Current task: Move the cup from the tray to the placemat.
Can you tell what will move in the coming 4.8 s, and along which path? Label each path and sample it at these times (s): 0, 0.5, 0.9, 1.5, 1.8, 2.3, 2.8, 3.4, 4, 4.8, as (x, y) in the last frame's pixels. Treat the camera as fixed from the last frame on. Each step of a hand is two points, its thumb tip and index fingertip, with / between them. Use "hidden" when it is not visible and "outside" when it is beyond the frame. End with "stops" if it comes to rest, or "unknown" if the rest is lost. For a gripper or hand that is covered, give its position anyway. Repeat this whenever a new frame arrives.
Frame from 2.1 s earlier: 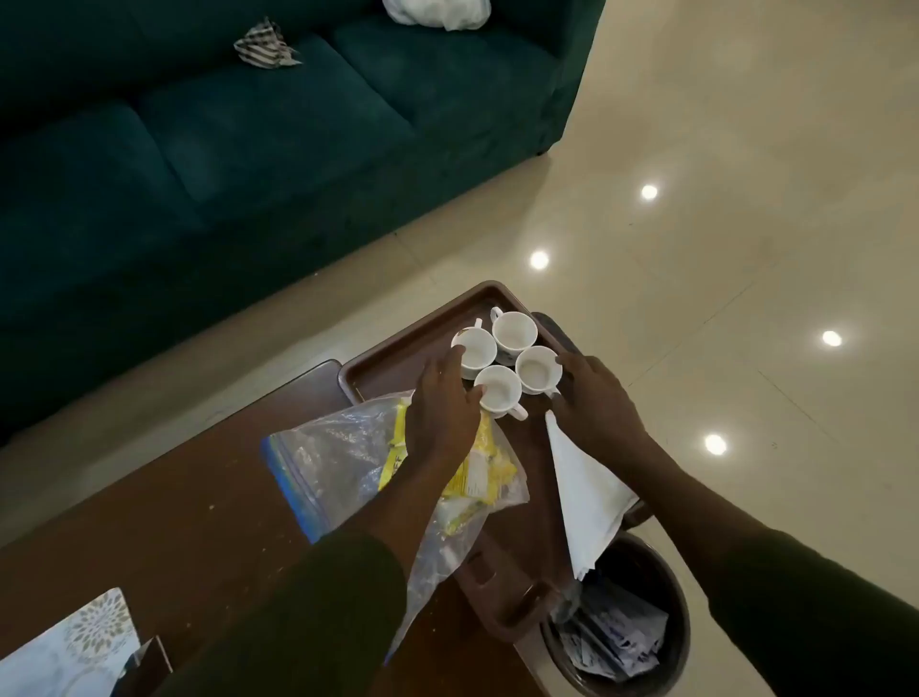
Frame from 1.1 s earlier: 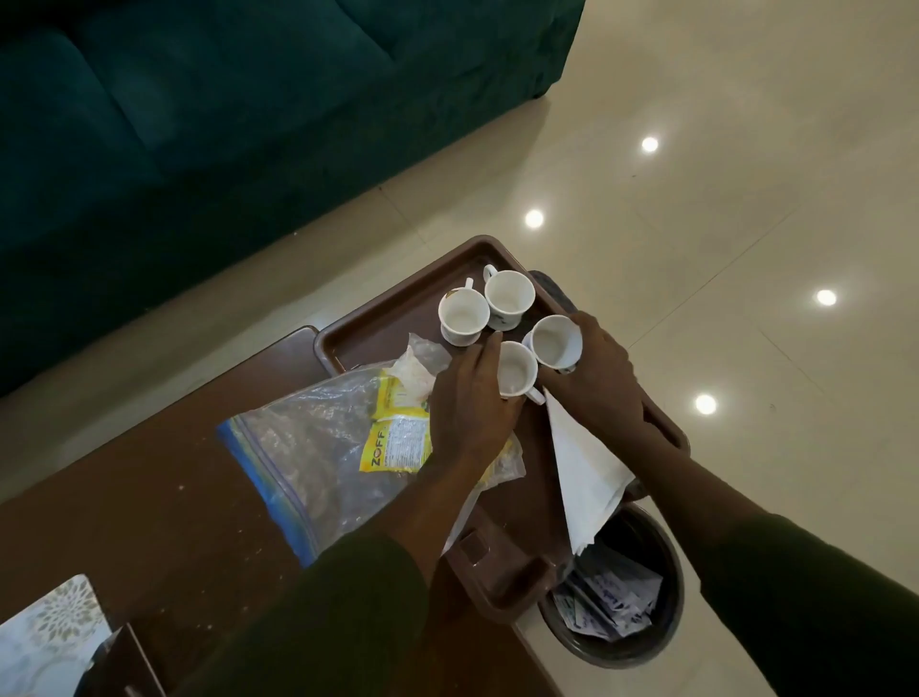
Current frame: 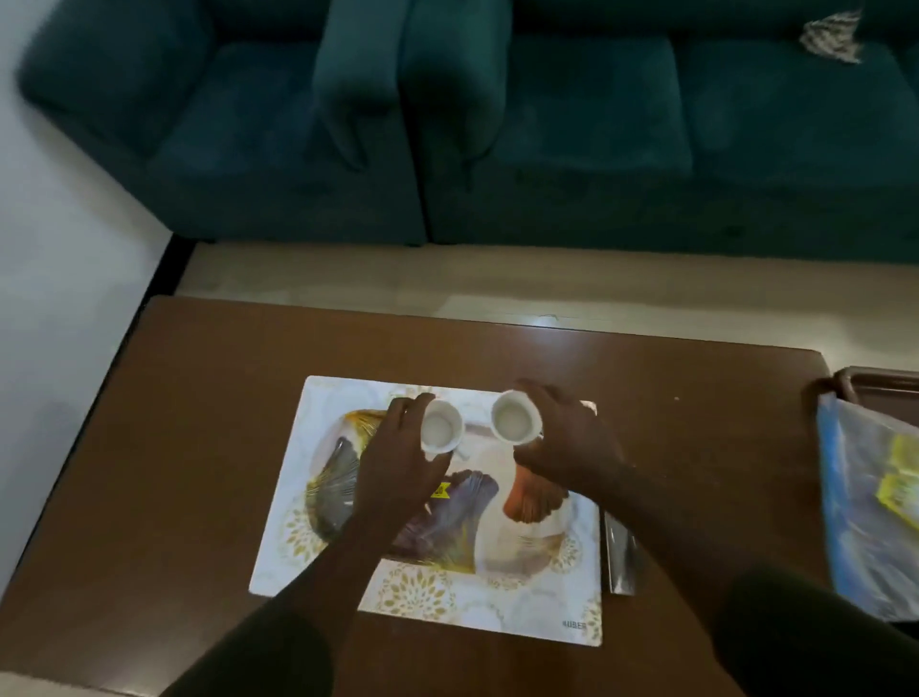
small white cup: (439, 427) (420, 454) (421, 463) (430, 438) stops
small white cup: (515, 417) (485, 477) (485, 475) (474, 447) stops
small white cup: outside outside outside outside outside outside outside outside outside (739, 388)
small white cup: outside outside outside outside outside outside outside outside outside (793, 355)
left hand: (453, 446)/(435, 401) (443, 475)/(402, 432) (421, 484)/(414, 434) (437, 454)/(424, 418) (438, 459)/(417, 412) (531, 362)/(497, 313) (866, 441)/(840, 367) outside outside (786, 406)/(742, 358)
right hand: (514, 456)/(510, 392) (504, 499)/(464, 448) (458, 495)/(514, 449) (457, 459)/(484, 423) (451, 463)/(484, 421) (602, 352)/(631, 314) outside outside outside (761, 377)/(805, 342)

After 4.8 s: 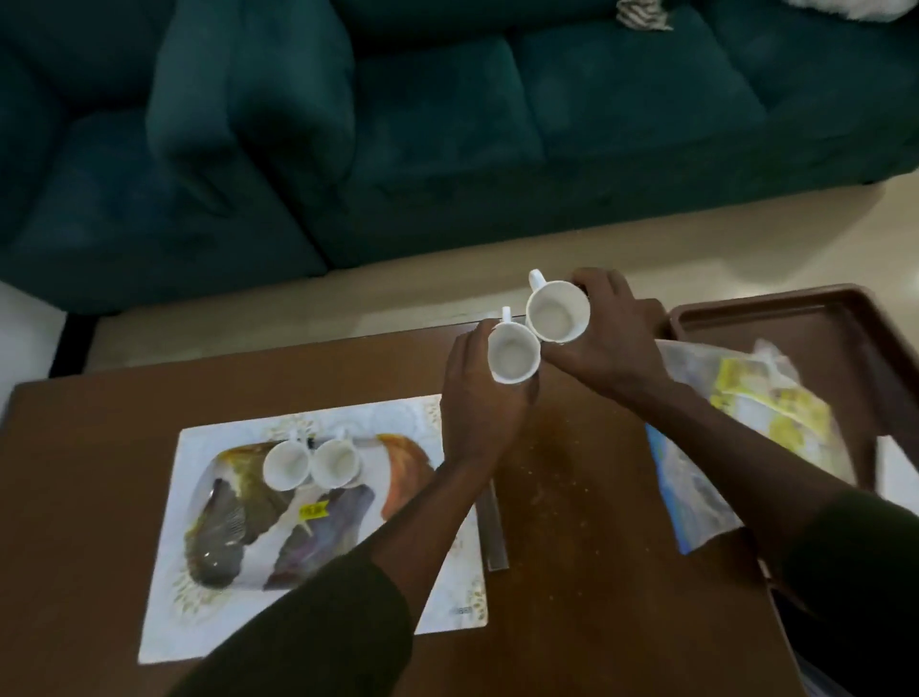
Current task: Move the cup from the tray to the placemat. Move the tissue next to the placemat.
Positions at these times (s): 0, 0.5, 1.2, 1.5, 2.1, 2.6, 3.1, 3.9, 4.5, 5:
small white cup: (513, 352) (315, 548) (273, 553) (281, 556) (274, 552) (272, 529) stops
small white cup: (557, 310) (351, 511) (323, 549) (334, 542) (322, 537) (313, 525) (320, 518) stops
folded white tissue: (899, 474) (899, 474) (899, 474) (899, 474) (899, 474) (899, 474) (899, 474) (899, 474) (899, 474) outside
left hand: (548, 359)/(508, 324) (340, 561)/(312, 524) (301, 566)/(264, 522) (257, 594)/(282, 529) (288, 574)/(265, 526) (287, 543)/(259, 508) (292, 543)/(252, 499) (574, 386)/(557, 350) (913, 516)/(917, 494) (879, 591)/(881, 540)
right hand: (527, 338)/(562, 297) (344, 539)/(355, 463) (328, 576)/(329, 517) (346, 562)/(346, 500) (307, 584)/(338, 517) (290, 554)/(323, 499) (291, 549)/(340, 486) (682, 428)/(700, 393) outside outside

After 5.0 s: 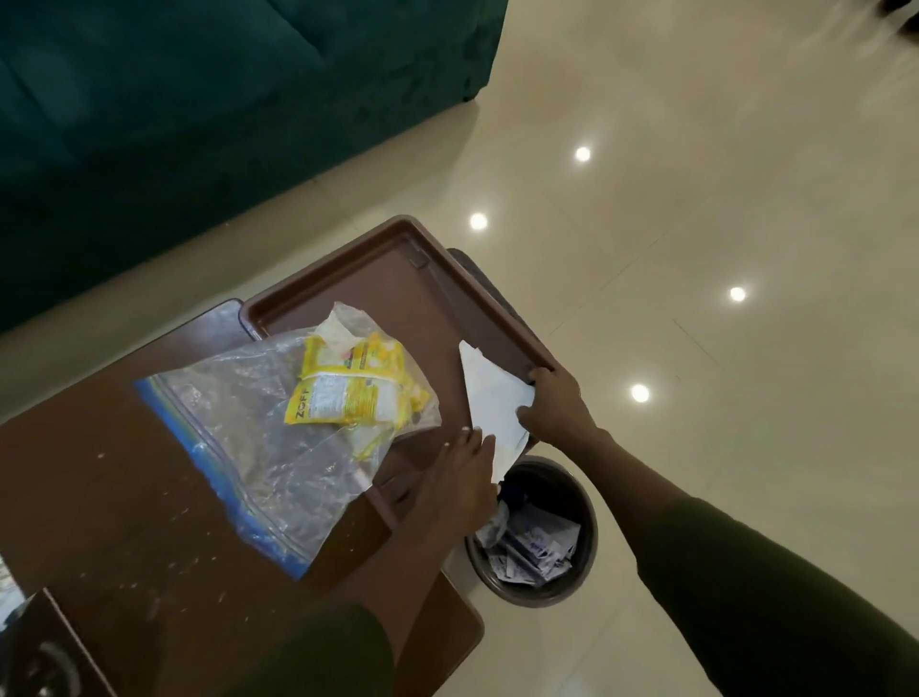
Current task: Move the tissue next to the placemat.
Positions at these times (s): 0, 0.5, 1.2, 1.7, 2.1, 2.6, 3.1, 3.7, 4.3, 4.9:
folded white tissue: (495, 407) (490, 408) (472, 369) (275, 408) outside outside outside outside outside outside
left hand: (492, 480)/(488, 432) (490, 487)/(483, 436) (421, 361)/(440, 364) (261, 404)/(287, 401) outside/(37, 564) outside outside outside outside outside
right hand: (521, 406)/(528, 382) (486, 418)/(516, 394) (478, 366)/(483, 352) (256, 407)/(283, 361) (3, 556)/(32, 525) outside outside/(7, 611) outside/(2, 600) outside (203, 443)/(213, 423)

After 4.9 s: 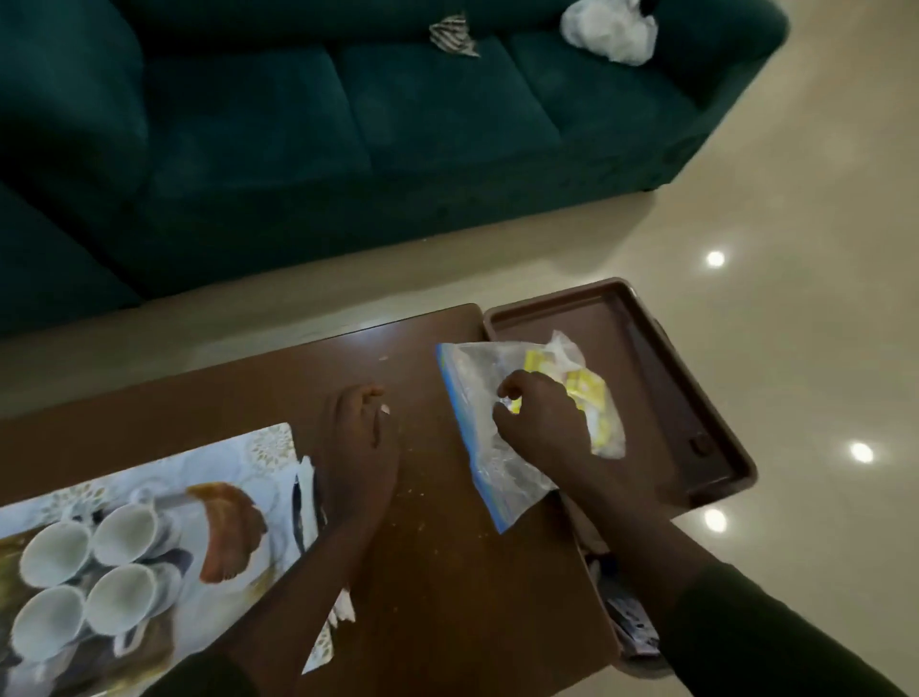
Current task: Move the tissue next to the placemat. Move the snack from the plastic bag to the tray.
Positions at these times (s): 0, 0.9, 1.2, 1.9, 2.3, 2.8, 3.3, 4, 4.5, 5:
clear zip bag with blue seal: (514, 424) (536, 411) (611, 358) (661, 395) (637, 405) (641, 399) (558, 337) (460, 414) (496, 414) (492, 413)
yellow soya chunks packet: (572, 395) (572, 395) (572, 395) (572, 395) (573, 398) (584, 390) (677, 250) (621, 470) (611, 468) (622, 465)
yellow soya chunks packet: hidden hidden hidden hidden hidden hidden (547, 381) (454, 445) (495, 440) (492, 439)
left hand: (379, 404)/(380, 390) (502, 400)/(501, 401) (560, 396)/(581, 377) (585, 391)/(588, 388) (578, 401)/(580, 399) (582, 388)/(585, 388) (508, 306)/(518, 300) (407, 366)/(401, 321) (434, 370)/(448, 344) (428, 362)/(455, 339)
right hand: (500, 403)/(501, 392) (575, 403)/(571, 391) (583, 375)/(564, 366) (631, 404)/(646, 369) (577, 414)/(599, 382) (604, 389)/(602, 384) (699, 213)/(683, 200) (630, 437)/(610, 427) (623, 452)/(624, 417) (535, 374)/(512, 387)

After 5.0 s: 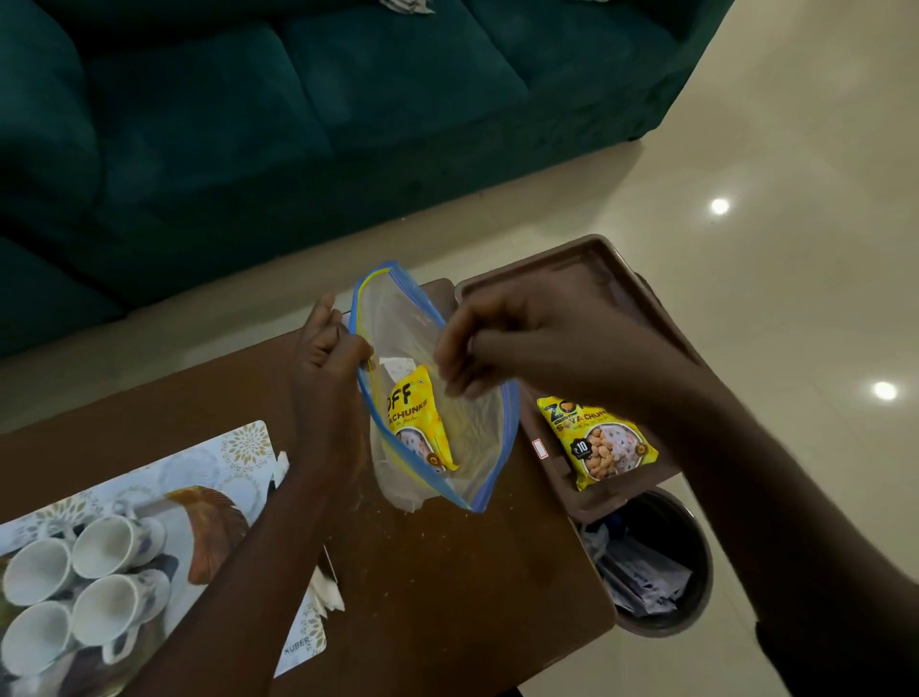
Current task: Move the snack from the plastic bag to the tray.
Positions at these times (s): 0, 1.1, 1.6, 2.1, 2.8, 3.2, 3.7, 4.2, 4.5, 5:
clear zip bag with blue seal: (431, 391) (423, 398) (409, 420) (418, 407) (446, 396) (447, 395) (439, 403) (479, 483) (454, 476) (454, 469)
yellow soya chunks packet: (416, 420) (431, 385) (447, 274) (632, 342) (652, 401) (644, 401) (653, 401) stops
left hand: (366, 344)/(383, 316) (346, 353)/(362, 362) (335, 346)/(344, 351) (356, 344)/(371, 322) (391, 336)/(409, 317) (385, 337)/(400, 323) (368, 355)/(383, 366) (429, 439)/(412, 359) (408, 439)/(398, 382) (397, 465)/(397, 413)
right hand: (467, 345)/(438, 361) (418, 385)/(417, 392) (460, 256)/(441, 242) (640, 335)/(635, 317) (661, 399)/(676, 377) (645, 378)/(641, 346) (431, 476)/(470, 406) (533, 419)/(517, 405) (518, 446)/(559, 411) (513, 475)/(516, 414)

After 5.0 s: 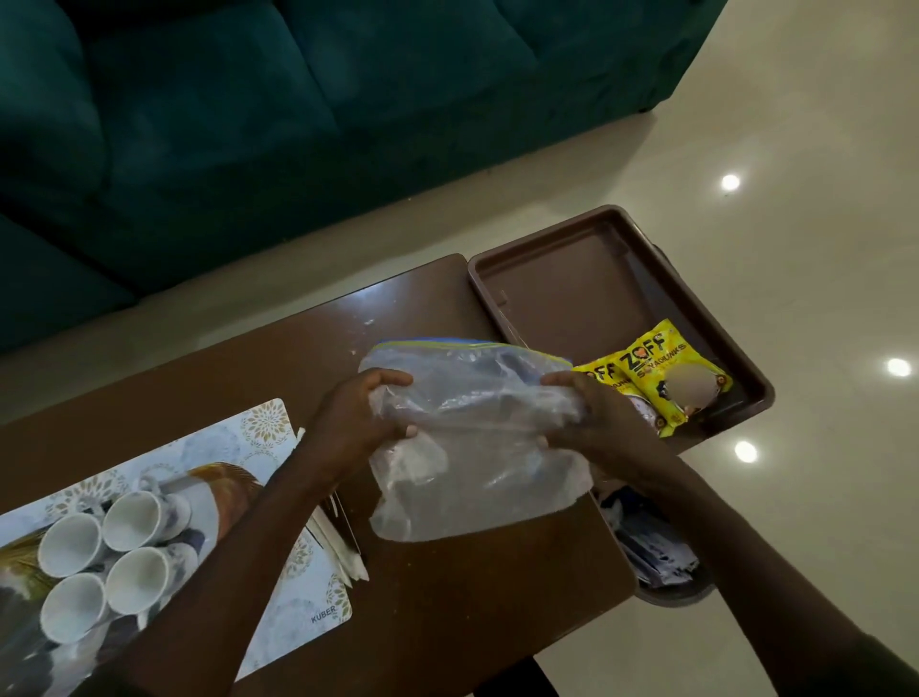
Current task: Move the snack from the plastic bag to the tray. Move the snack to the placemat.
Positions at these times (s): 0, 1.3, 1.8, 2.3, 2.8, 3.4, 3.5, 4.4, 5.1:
clear zip bag with blue seal: (477, 438) (506, 437) (556, 461) (715, 504) (653, 504) (653, 504) (653, 504) (653, 504) hidden
yellow soya chunks packet: (625, 394) (625, 394) (625, 394) (625, 394) (625, 394) (630, 402) (624, 402) (616, 389) (340, 350)
yellow soya chunks packet: (675, 371) (675, 371) (675, 371) (675, 371) (675, 371) (680, 366) (672, 368) (688, 375) (471, 300)
left hand: (420, 434)/(419, 383) (486, 422)/(482, 398) (554, 400)/(575, 437) (639, 448)/(626, 457) (599, 423)/(601, 416) (622, 369)/(582, 380) (623, 375)/(584, 389) (595, 395)/(591, 375) (309, 359)/(291, 330)
right hand: (537, 443)/(538, 383) (518, 435)/(515, 406) (567, 491)/(571, 433) (699, 517)/(748, 500) (754, 485)/(762, 464) (683, 330)/(702, 312) (670, 349)/(690, 330) (681, 355)/(678, 345) (457, 271)/(458, 273)

